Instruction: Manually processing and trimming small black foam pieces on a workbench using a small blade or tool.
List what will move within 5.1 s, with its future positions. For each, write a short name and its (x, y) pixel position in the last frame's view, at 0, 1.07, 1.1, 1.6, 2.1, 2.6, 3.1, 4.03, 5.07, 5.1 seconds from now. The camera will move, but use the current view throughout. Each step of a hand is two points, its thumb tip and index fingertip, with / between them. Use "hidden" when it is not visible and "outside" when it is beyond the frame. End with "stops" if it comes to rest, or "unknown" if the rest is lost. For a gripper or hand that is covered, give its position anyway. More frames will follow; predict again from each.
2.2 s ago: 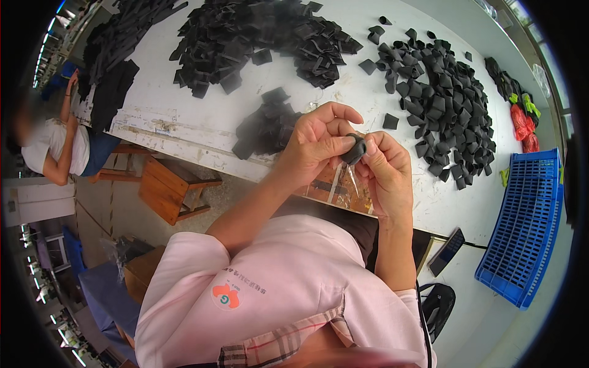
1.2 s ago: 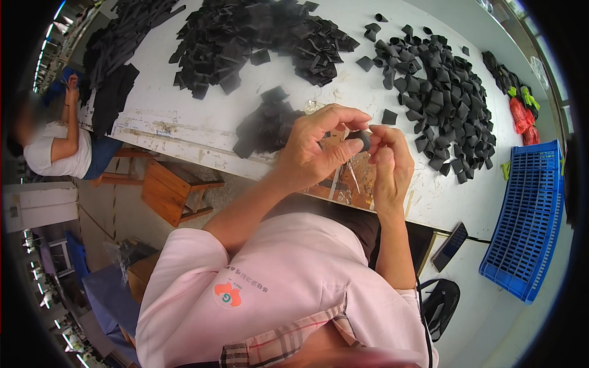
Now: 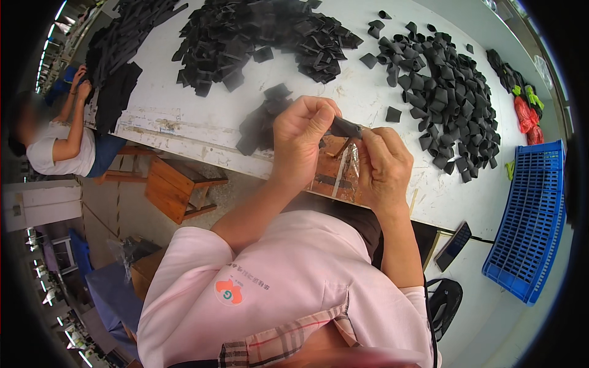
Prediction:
small black foam piece: (345, 128) (364, 135) (391, 123) hidden hidden hidden hidden hidden hidden hidden
small black foam piece: hidden hidden hidden (280, 88) (340, 167) (342, 171) (341, 172) (346, 156) (349, 152) (350, 148)
left hand: (326, 109)/(333, 115) (311, 107)/(312, 107) (301, 102)/(300, 98) (272, 86)/(270, 84) (326, 166)/(327, 158) (331, 169)/(334, 168) (326, 168)/(329, 167) (343, 167)/(340, 163) (338, 145)/(340, 137) (338, 143)/(341, 133)
right hand: (359, 141)/(363, 135) (383, 131)/(381, 129) (401, 126)/(395, 122) (369, 163)/(360, 168) (348, 159)/(341, 164) (351, 162)/(344, 165) (345, 162)/(340, 167) (340, 170)/(350, 160) (360, 145)/(356, 162) (362, 140)/(358, 158)

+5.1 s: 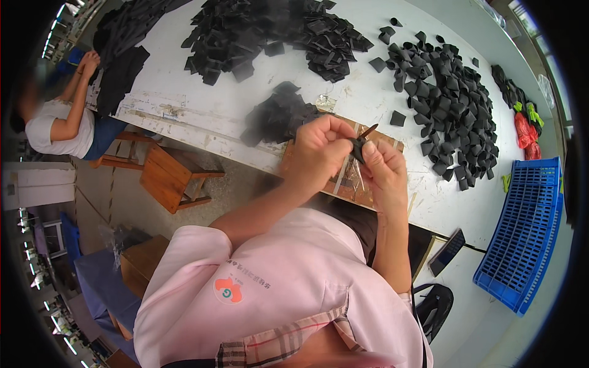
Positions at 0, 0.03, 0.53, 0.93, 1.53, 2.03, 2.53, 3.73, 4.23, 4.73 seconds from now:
small black foam piece: (358, 149) (360, 146) (366, 136) (367, 136) (372, 134) (375, 133) (360, 118) (362, 130) (411, 126) (383, 140)
left hand: (347, 142)/(351, 134) (348, 139)/(352, 130) (352, 127)/(359, 118) (356, 123)/(359, 110) (368, 134)/(377, 127) (373, 126)/(374, 120) (342, 99)/(350, 101) (365, 128)/(370, 122) (358, 134)/(356, 111) (370, 151)/(366, 145)
right hand: (369, 143)/(364, 160) (372, 138)/(367, 156) (382, 115)/(377, 138) (381, 123)/(380, 134) (371, 139)/(376, 130) (362, 142)/(373, 130) (363, 135)/(375, 123) (368, 140)/(374, 133) (411, 138)/(399, 149) (388, 152)/(376, 161)

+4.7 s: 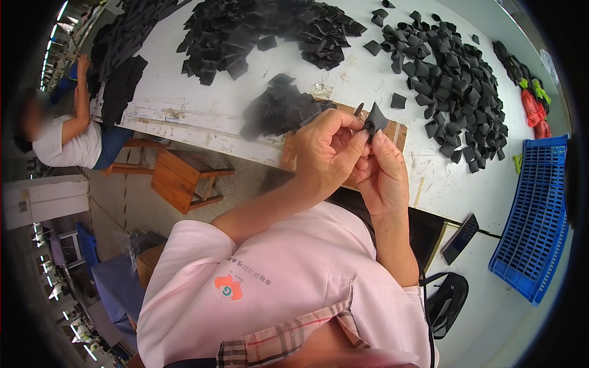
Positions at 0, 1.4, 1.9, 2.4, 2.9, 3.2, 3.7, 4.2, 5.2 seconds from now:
small black foam piece: hidden hidden (288, 83) (281, 76) (297, 98) hidden hidden hidden (378, 165)
left hand: (362, 133)/(357, 128) (281, 85)/(280, 75) (277, 92)/(281, 88) (277, 83)/(276, 83) (297, 106)/(298, 104) (300, 111)/(299, 111) (303, 113)/(303, 110) (305, 112)/(301, 109) (362, 159)/(366, 158)
right hand: (382, 133)/(369, 144) (453, 108)/(444, 109) (400, 142)/(393, 144) (385, 147)/(380, 152) (343, 159)/(342, 159) (345, 166)/(346, 167) (343, 164)/(343, 165) (341, 167)/(342, 169) (382, 152)/(373, 153)

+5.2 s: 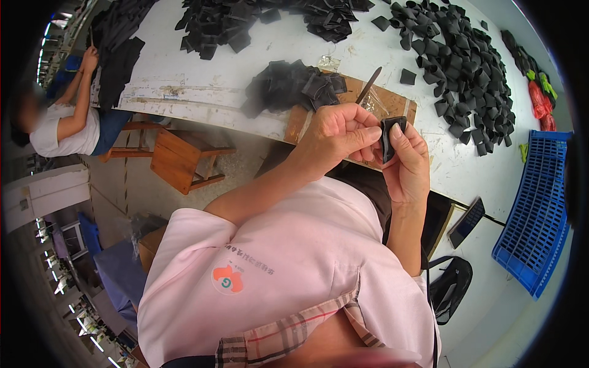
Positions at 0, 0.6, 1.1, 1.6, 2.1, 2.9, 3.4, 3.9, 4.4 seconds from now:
small black foam piece: (392, 137) (385, 137) (371, 118) (369, 106) (369, 104) (371, 90) (370, 87) (364, 74) (361, 82)
left hand: (377, 130)/(380, 129) (366, 134)/(372, 133) (362, 124)/(360, 122) (361, 108)/(358, 96) (354, 95)/(357, 87) (360, 80)/(361, 71) (371, 78)/(373, 69) (342, 57)/(344, 57) (336, 69)/(342, 67)
right hand: (396, 125)/(387, 125) (381, 130)/(378, 132) (385, 122)/(402, 113) (376, 111)/(380, 109) (385, 98)/(380, 114) (378, 78)/(376, 94) (357, 107)/(381, 80) (375, 90)/(383, 73) (373, 91)/(377, 83)

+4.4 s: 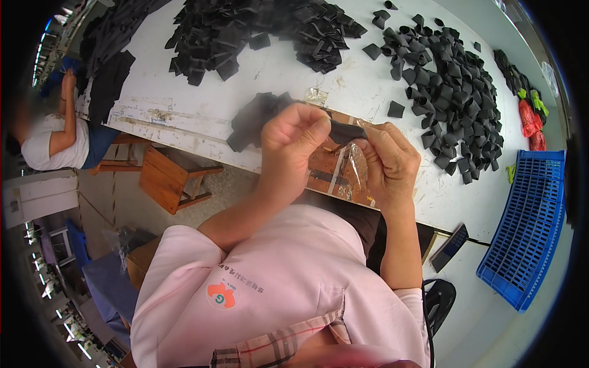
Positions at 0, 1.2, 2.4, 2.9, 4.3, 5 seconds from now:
small black foam piece: hidden hidden (361, 183) (355, 158) (359, 158) (349, 142)
left hand: (321, 120)/(327, 118) (233, 141)/(224, 133) (348, 168)/(352, 170) (347, 167)/(347, 163) (340, 145)/(345, 137) (328, 133)/(341, 120)
right hand: (358, 140)/(362, 133) (450, 129)/(430, 119) (369, 169)/(370, 149) (356, 167)/(365, 159) (376, 139)/(369, 156) (364, 123)/(358, 140)

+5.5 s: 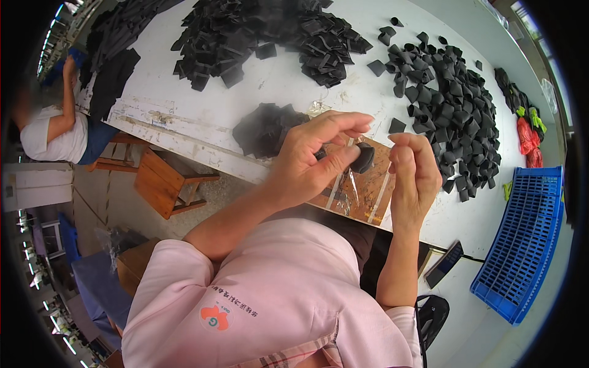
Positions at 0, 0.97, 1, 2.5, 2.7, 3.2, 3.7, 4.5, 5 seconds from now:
small black foam piece: hidden hidden hidden hidden (330, 114) (291, 124) (322, 189) (327, 227) (324, 224)
left hand: (356, 144)/(364, 117) (333, 143)/(339, 138) (334, 145)/(340, 140) (329, 124)/(326, 122) (325, 108)/(327, 105) (285, 117)/(288, 116) (304, 151)/(318, 155) (325, 209)/(329, 206) (315, 208)/(319, 205)
right hand: (383, 151)/(387, 147) (364, 160)/(367, 156) (363, 160)/(367, 156) unknown

